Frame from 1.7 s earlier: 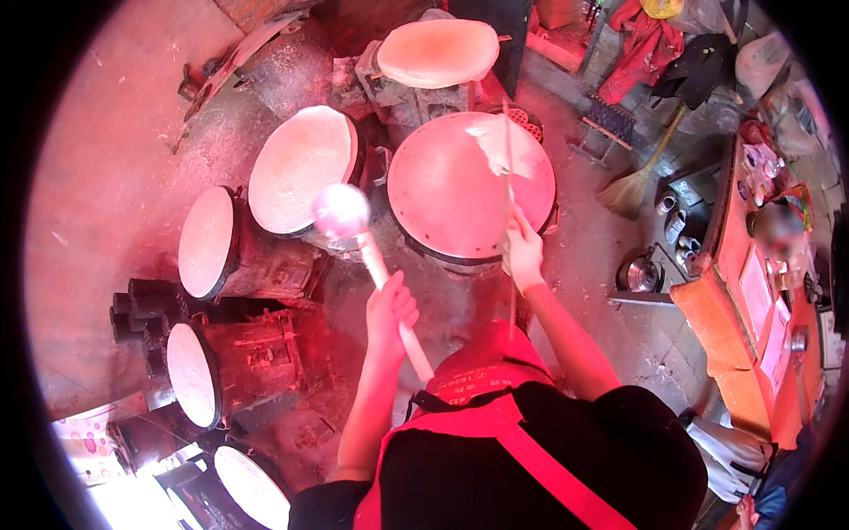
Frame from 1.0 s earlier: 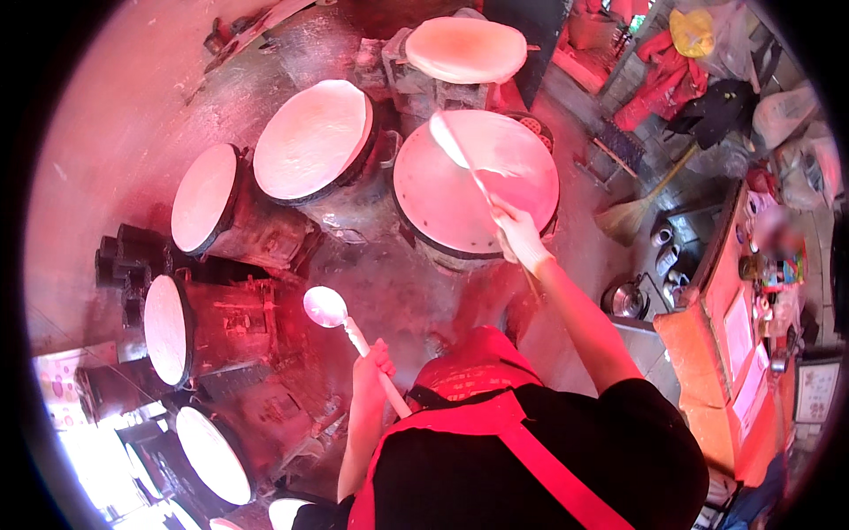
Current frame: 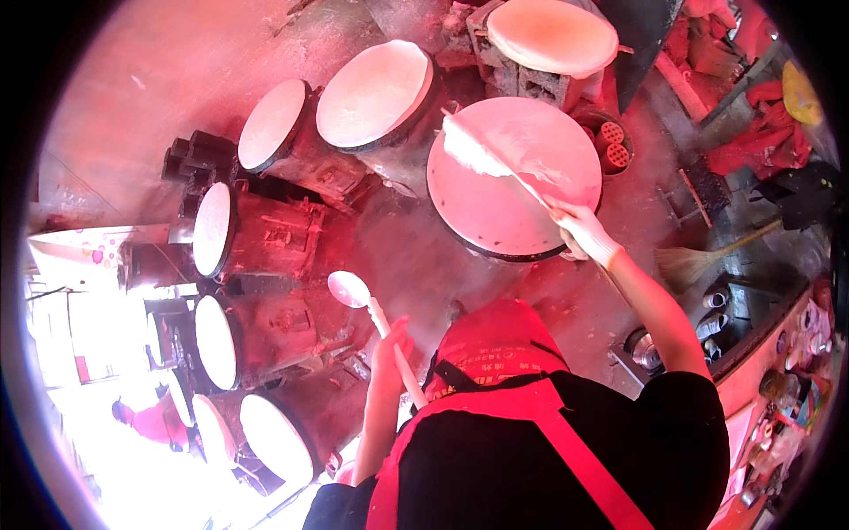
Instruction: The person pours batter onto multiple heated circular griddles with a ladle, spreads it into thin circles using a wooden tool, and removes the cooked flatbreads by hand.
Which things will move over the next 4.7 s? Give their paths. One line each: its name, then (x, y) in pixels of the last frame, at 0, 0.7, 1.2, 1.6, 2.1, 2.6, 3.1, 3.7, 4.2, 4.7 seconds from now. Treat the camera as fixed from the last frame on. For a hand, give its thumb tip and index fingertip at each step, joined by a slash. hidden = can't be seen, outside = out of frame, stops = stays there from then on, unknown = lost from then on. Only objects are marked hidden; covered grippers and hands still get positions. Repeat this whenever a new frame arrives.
metal ladle with wooden handle: (378, 318) (382, 324) (344, 312) (305, 359) (313, 344) (331, 339) (376, 326) (417, 326) (425, 320) (468, 262)
long flat wooden spreader: (533, 196) (565, 208) (497, 229) (431, 210) (448, 238) (473, 259) (526, 266) (589, 231) (549, 236) (598, 257)
left hand: (401, 329)/(402, 320) (403, 335)/(405, 325) (355, 334)/(361, 331) (318, 374)/(327, 370) (322, 365)/(331, 360) (340, 363)/(353, 358) (390, 354)/(399, 347) (427, 344)/(434, 344) (428, 335)/(437, 335) (475, 269)/(473, 274)
right hand: (560, 215)/(551, 202) (593, 256)/(582, 241) (480, 270)/(476, 259) (446, 187)/(446, 183) (450, 240)/(458, 228) (472, 267)/(477, 253) (530, 287)/(524, 272) (591, 247)/(584, 233) (564, 272)/(564, 254) (595, 288)/(596, 272)

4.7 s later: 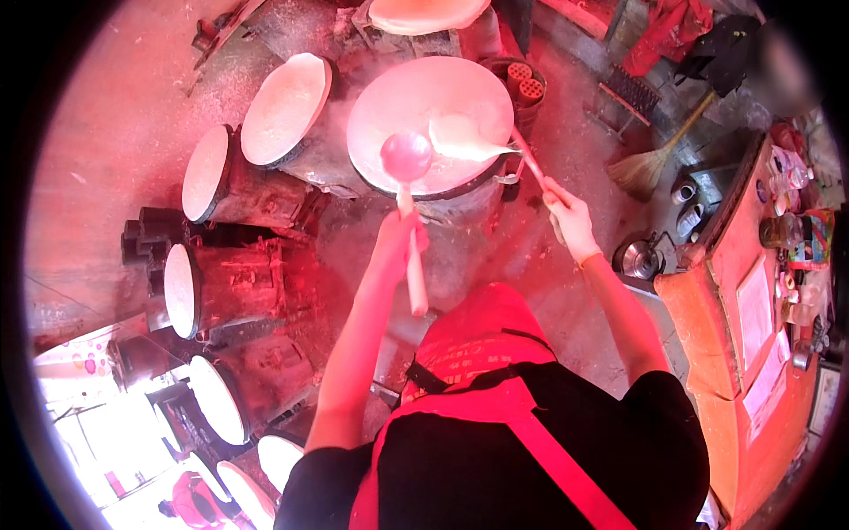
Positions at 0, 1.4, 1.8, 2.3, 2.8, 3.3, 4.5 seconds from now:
metal ladle with wooden handle: (407, 212) (343, 299) (330, 323) (301, 319) (319, 312) (312, 309) (289, 293)
long flat wooden spreader: (533, 166) (372, 219) (319, 346) (292, 355) (307, 357) (300, 353) (277, 327)
left hand: (415, 215)/(416, 222) (345, 297)/(359, 297) (338, 324)/(340, 325) (302, 321)/(310, 319) (319, 315)/(325, 312) (313, 311)/(319, 308) (291, 293)/(298, 291)
right hand: (543, 195)/(539, 183) (419, 254)/(421, 240) (404, 270)/(404, 267) (449, 214)/(452, 208) (448, 213)/(450, 210) (448, 214)/(451, 212) (343, 264)/(358, 268)

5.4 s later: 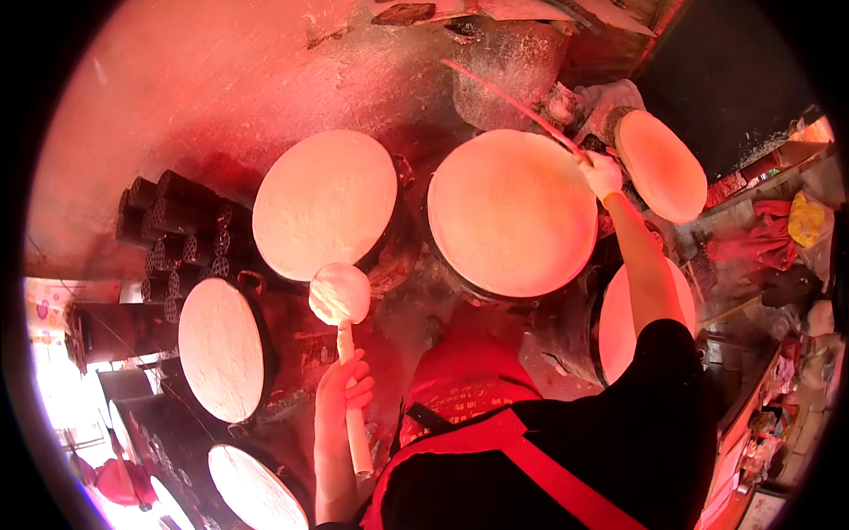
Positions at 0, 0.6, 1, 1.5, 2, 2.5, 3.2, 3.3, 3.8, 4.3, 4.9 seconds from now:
metal ladle with wooden handle: (346, 344) (388, 284) (445, 285) (503, 280) (546, 231) (550, 161) (403, 243) (393, 266) (389, 321) (407, 370) (411, 419)
long flat wooden spreader: (547, 129) (636, 87) (671, 88) (617, 158) (600, 241) (560, 263) (518, 219) (542, 247) (513, 243) (529, 243) (573, 218)
thin round flatbread: (512, 212) (585, 194) (684, 167) (672, 165) (659, 167) stops
left hand: (354, 359)/(361, 353) (388, 295)/(402, 290) (431, 303)/(454, 296) (485, 312)/(515, 302) (550, 238)/(543, 242) (533, 160)/(535, 157) (402, 254)/(411, 258) (392, 272)/(402, 272) (394, 323)/(415, 339) (411, 367)/(427, 362) (418, 416)/(431, 410)
right hand: (581, 155)/(582, 153) (662, 144)/(660, 147) (722, 125)/(721, 114) (636, 177)/(644, 165) (611, 280)/(598, 271) (544, 296)/(562, 278) (520, 249)/(525, 229) (534, 274)/(542, 255) (531, 276)/(528, 256) (559, 267)/(546, 252) (592, 227)/(576, 219)

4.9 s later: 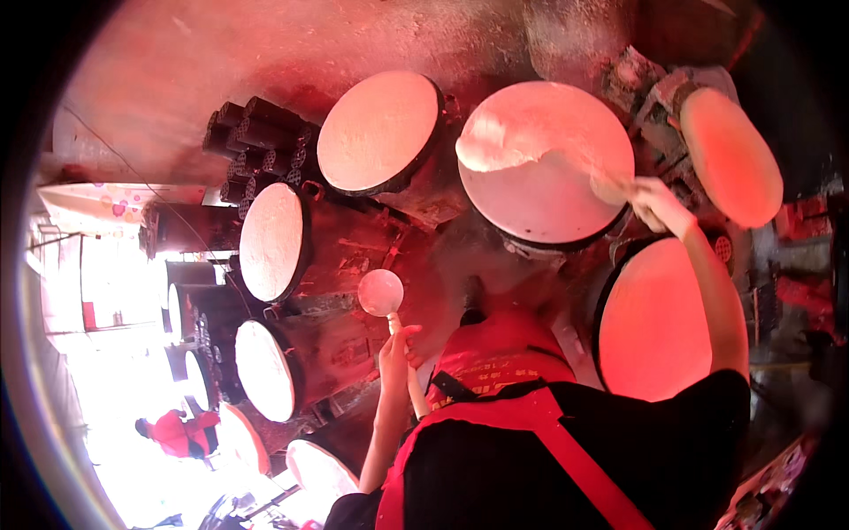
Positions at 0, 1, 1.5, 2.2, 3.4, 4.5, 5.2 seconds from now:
metal ladle with wooden handle: (395, 329) (347, 309) (330, 314) (374, 315) (421, 280) (464, 202) (384, 290)
long flat wooden spreader: (610, 179) (476, 205) (477, 240) (552, 259) (593, 242) (581, 275) (536, 189)
left hand: (402, 328)/(417, 327) (348, 320)/(362, 324) (336, 324)/(347, 325) (381, 325)/(394, 328) (423, 294)/(430, 298) (467, 213)/(470, 220) (390, 297)/(393, 297)
right hand: (629, 192)/(616, 182) (474, 223)/(472, 212) (478, 252)/(487, 238) (546, 275)/(548, 259) (569, 255)/(581, 239) (572, 280)/(581, 265) (547, 209)/(549, 197)

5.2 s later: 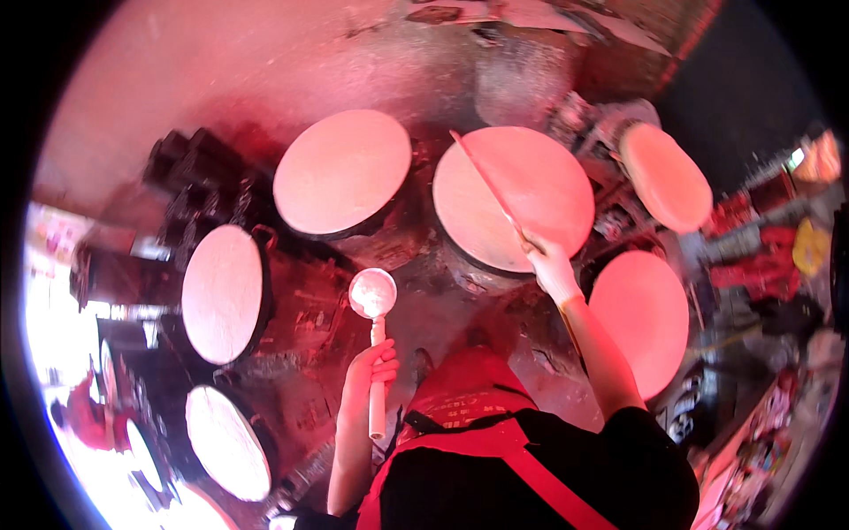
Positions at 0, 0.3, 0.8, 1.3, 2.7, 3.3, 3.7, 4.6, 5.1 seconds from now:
metal ladle with wooden handle: (378, 338) (368, 392) (333, 513) outside outside outside outside outside outside
long flat wooden spreader: (515, 228) (429, 223) (257, 439) (307, 525) outside (250, 529) outside outside outside
thin round flatbread: hidden outside outside outside outside (212, 521) stops
left hand: (386, 345)/(388, 345) (369, 400)/(379, 394) (339, 508)/(339, 505) outside outside outside outside outside outside
right hand: (528, 246)/(525, 235) (445, 259)/(444, 257) (276, 416)/(276, 409) (283, 487)/(279, 485) outside (225, 507)/(220, 515) outside outside outside

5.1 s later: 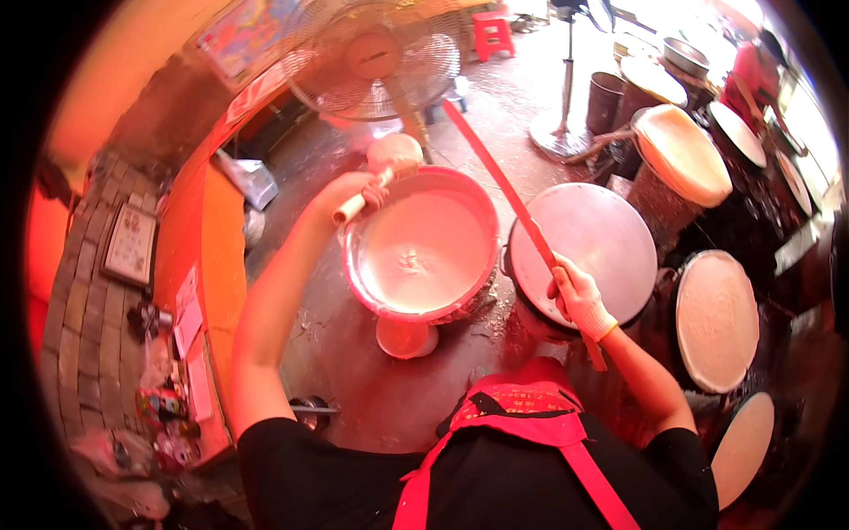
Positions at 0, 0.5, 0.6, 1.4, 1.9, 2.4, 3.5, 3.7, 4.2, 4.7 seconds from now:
metal ladle with wooden handle: (377, 183) (595, 210) (604, 236) (538, 209) (432, 303) (432, 326) (443, 401) (437, 399) (440, 335) (370, 375)
long flat wooden spreader: (524, 219) (647, 228) (653, 282) (612, 321) (615, 311) (591, 285) (612, 278) (604, 280) (611, 354) (507, 261)
left hand: (384, 172)/(389, 183) (569, 236)/(567, 215) (590, 258)/(587, 239) (542, 238)/(534, 245) (443, 321)/(437, 324) (447, 341)/(447, 341) (466, 408)/(461, 409) (458, 409)/(453, 409) (451, 353)/(453, 355) (384, 393)/(389, 387)
right hand: (564, 270)/(556, 255) (659, 279)/(659, 250) (660, 314)/(660, 293) (607, 324)/(618, 316) (613, 316)/(621, 307) (604, 299)/(601, 287) (644, 290)/(631, 283) (635, 294)/(624, 286) (635, 397)/(629, 385) (512, 260)/(517, 253)

